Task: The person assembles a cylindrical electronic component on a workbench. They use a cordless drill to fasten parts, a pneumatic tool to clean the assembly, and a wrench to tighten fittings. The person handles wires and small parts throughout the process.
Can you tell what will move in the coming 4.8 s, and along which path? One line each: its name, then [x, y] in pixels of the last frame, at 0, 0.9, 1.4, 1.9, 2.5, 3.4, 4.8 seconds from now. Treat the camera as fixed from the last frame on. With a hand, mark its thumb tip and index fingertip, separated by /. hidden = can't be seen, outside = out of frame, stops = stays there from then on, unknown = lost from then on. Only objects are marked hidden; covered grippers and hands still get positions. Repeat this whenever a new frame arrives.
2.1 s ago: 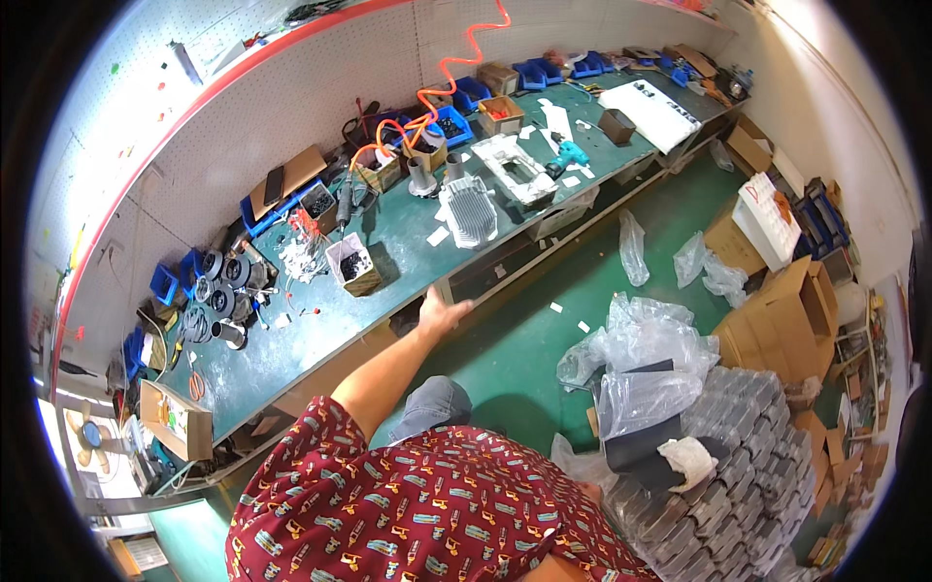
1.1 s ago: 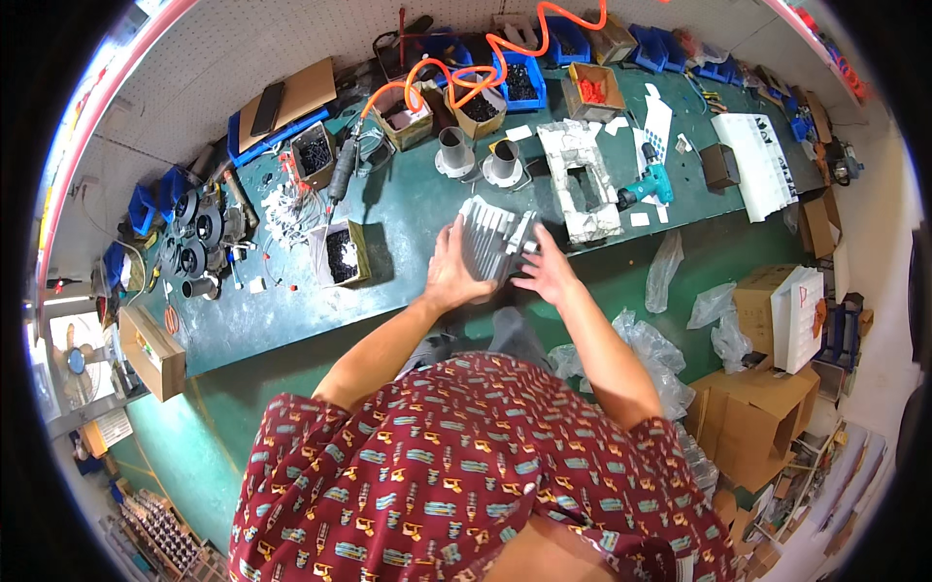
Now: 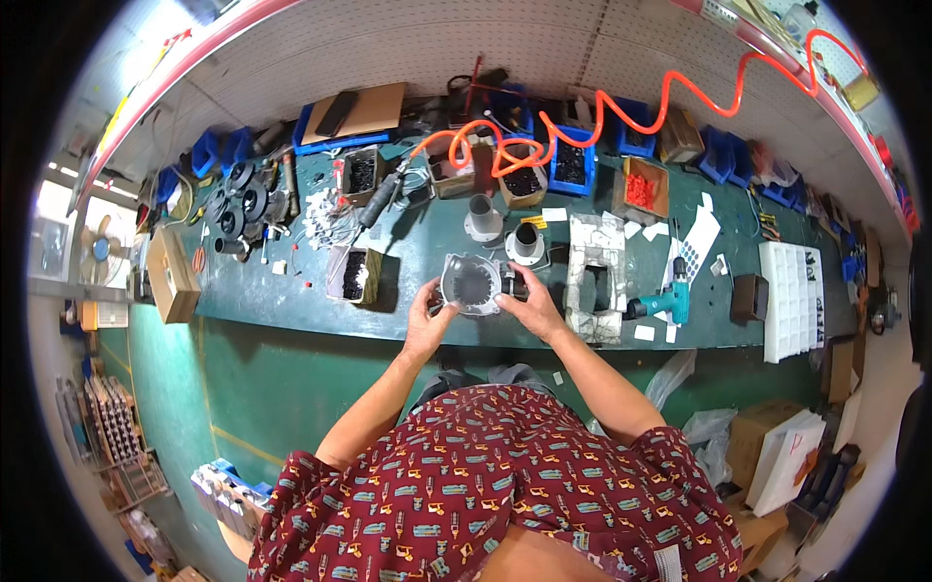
thin gray ring gasket: hidden [207, 201] [214, 197] [204, 177] [434, 279] [474, 281] [480, 285]
left hand: [456, 305]/[445, 279] [255, 271]/[260, 273] [230, 200]/[228, 211] [217, 186]/[216, 192] [445, 329]/[450, 314] [437, 272]/[440, 266] [468, 283]/[465, 249]
right hand: [501, 301]/[512, 266] [588, 342]/[590, 341] [516, 356]/[522, 357] [551, 414]/[559, 413] [456, 298]/[447, 294] [525, 299]/[532, 284] [498, 284]/[517, 255]

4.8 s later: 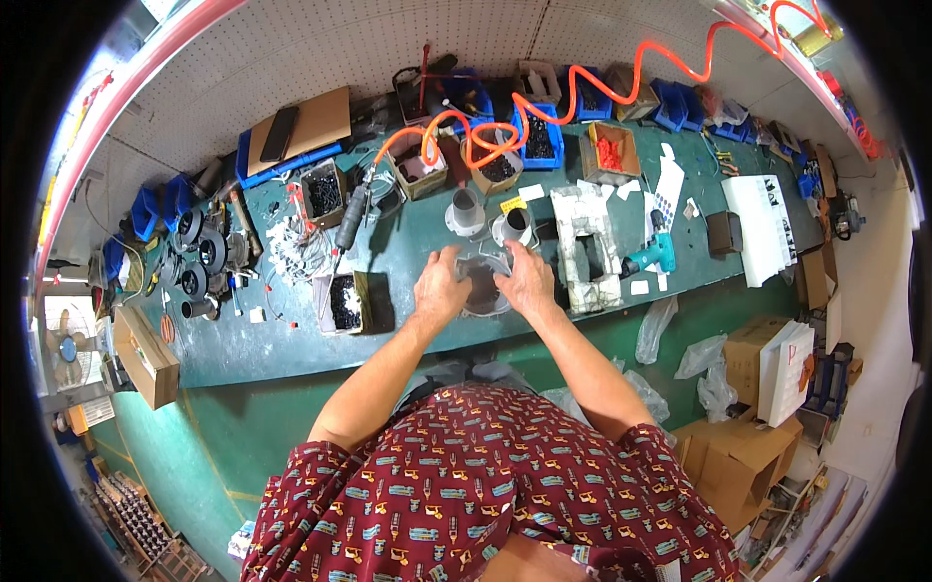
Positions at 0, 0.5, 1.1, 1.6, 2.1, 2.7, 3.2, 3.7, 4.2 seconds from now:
flanged metal cylinder: [514, 227] [513, 227] [547, 225] [522, 243] [497, 277] [473, 272] [499, 301] [501, 304] [472, 302]
left hand: [467, 283]/[454, 249] [421, 286]/[412, 269] [540, 199]/[542, 208] [549, 274]/[521, 224] [530, 291]/[513, 260] [478, 297]/[468, 254] [503, 326]/[498, 283] [508, 328]/[499, 287] [482, 316]/[458, 290]
right hand: [498, 276]/[509, 242] [509, 240]/[528, 205] [564, 274]/[587, 236] [557, 188]/[545, 221] [527, 226]/[513, 253] [497, 241]/[492, 237] [514, 274]/[493, 256] [506, 279]/[482, 257] [505, 220]/[495, 214]

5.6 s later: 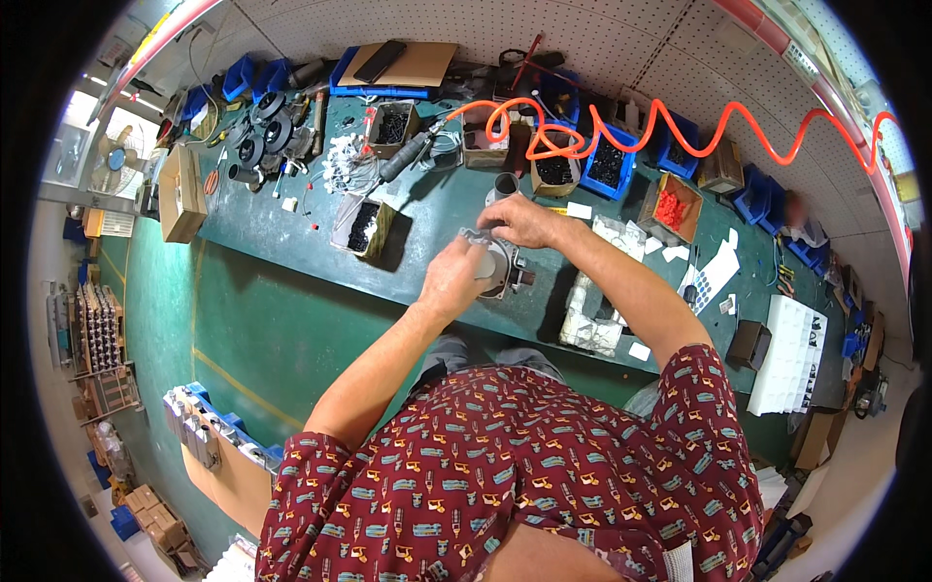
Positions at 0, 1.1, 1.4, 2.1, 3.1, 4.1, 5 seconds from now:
teal cordless drill: [678, 327] [678, 327] [678, 327] [662, 323] [714, 331] [353, 302] [363, 252]
left hand: [486, 280]/[482, 253] [483, 283]/[477, 260] [481, 280]/[475, 255] [499, 279]/[505, 271] [654, 341]/[681, 305] [379, 332]/[381, 314] [370, 290]/[372, 273]
right hand: [494, 233]/[481, 227] [506, 240]/[510, 251] [510, 234]/[512, 245] [679, 324]/[690, 328] [705, 327]/[707, 327] [535, 296]/[537, 287] [501, 260]/[509, 244]

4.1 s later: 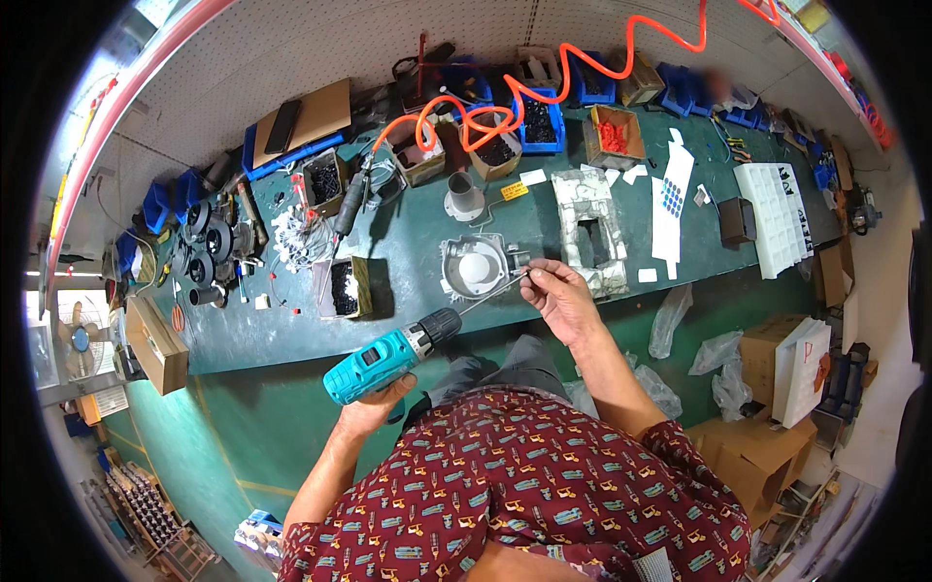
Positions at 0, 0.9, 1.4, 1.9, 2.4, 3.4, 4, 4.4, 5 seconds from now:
teal cordless drill: [382, 362] [363, 316] [441, 200] [463, 218] [366, 284] [325, 357] [383, 393] [388, 416] [416, 374]
left hand: [413, 378]/[406, 360] [384, 344]/[377, 327] [420, 258]/[401, 232] [428, 270]/[404, 248] [381, 324]/[375, 291] [363, 377]/[361, 356] [414, 404]/[401, 387] [420, 427]/[402, 414] [436, 399]/[422, 392]
right hand: [538, 272]/[534, 264] [487, 257]/[487, 238] [481, 256]/[474, 242] [478, 256]/[472, 240] [539, 228]/[527, 216] [491, 258]/[482, 254] [490, 245]/[482, 247] [485, 276]/[425, 256] [486, 279]/[438, 268]

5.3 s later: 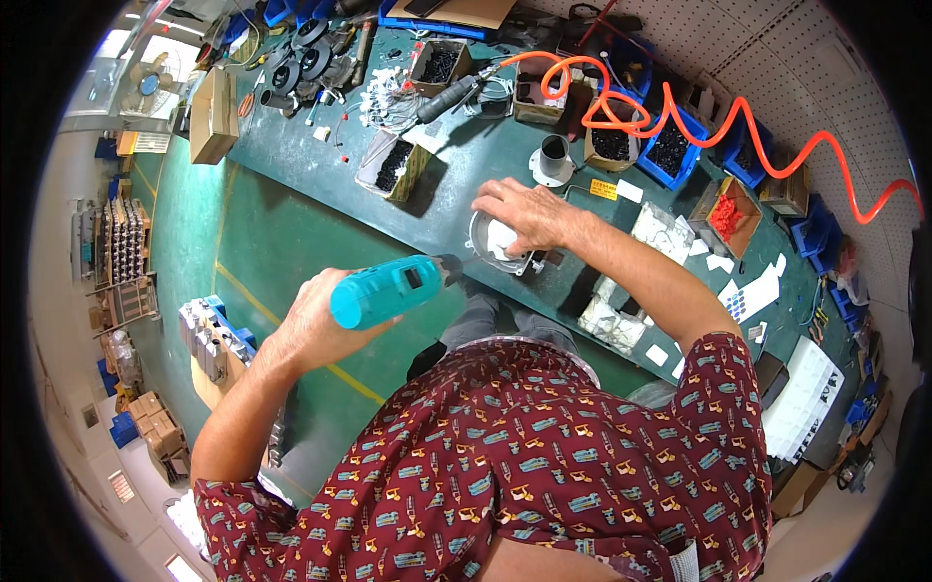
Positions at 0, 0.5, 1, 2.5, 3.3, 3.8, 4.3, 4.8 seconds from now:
teal cordless drill: [389, 291] [429, 297] [300, 281] [298, 213] [355, 245] [346, 228] [374, 222] [418, 204]
left hand: [390, 321]/[381, 302] [394, 320]/[405, 283] [328, 302]/[319, 274] [316, 238]/[325, 217] [374, 281]/[380, 253] [361, 266]/[367, 248] [361, 249]/[364, 222] [388, 227]/[389, 199]
right hand: [517, 247]/[481, 207] [517, 249]/[480, 209] [484, 225]/[461, 185] [474, 198]/[471, 198] [559, 230]/[555, 219] [543, 235]/[540, 225] [497, 220]/[491, 216] [506, 236]/[508, 221]

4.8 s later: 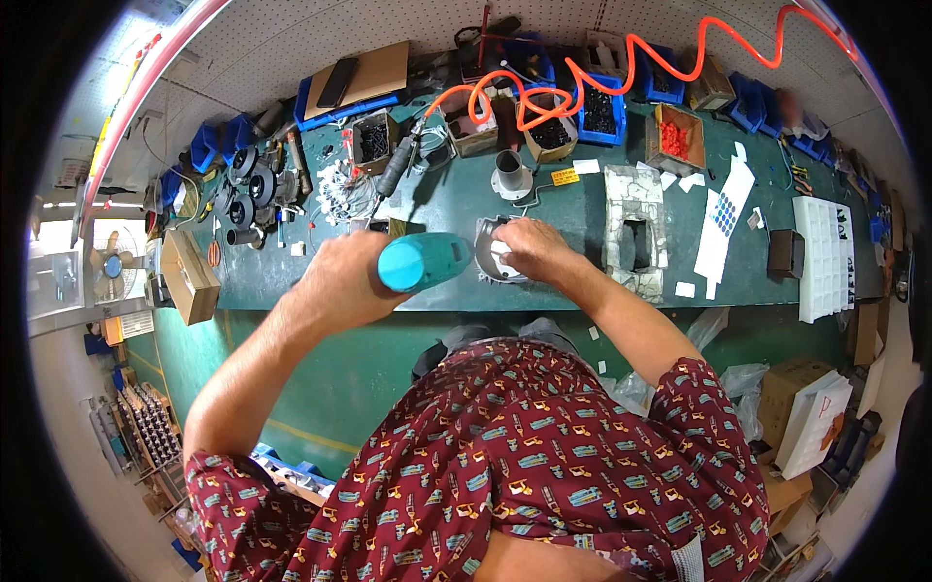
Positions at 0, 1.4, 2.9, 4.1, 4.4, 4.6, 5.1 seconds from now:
teal cordless drill: [424, 260] [397, 286] [400, 304] [527, 270] [377, 274] [329, 288] [344, 275]
left hand: [408, 292]/[397, 268] [426, 315]/[421, 298] [422, 331]/[420, 315] [496, 293]/[486, 269] [411, 293]/[397, 264] [352, 310]/[331, 296] [345, 300]/[326, 284]
right hand: [506, 258]/[501, 246] [558, 224]/[545, 220] [549, 239]/[535, 229] [534, 226]/[521, 216] [537, 227]/[526, 213] [543, 229]/[532, 215] [571, 236]/[571, 214]

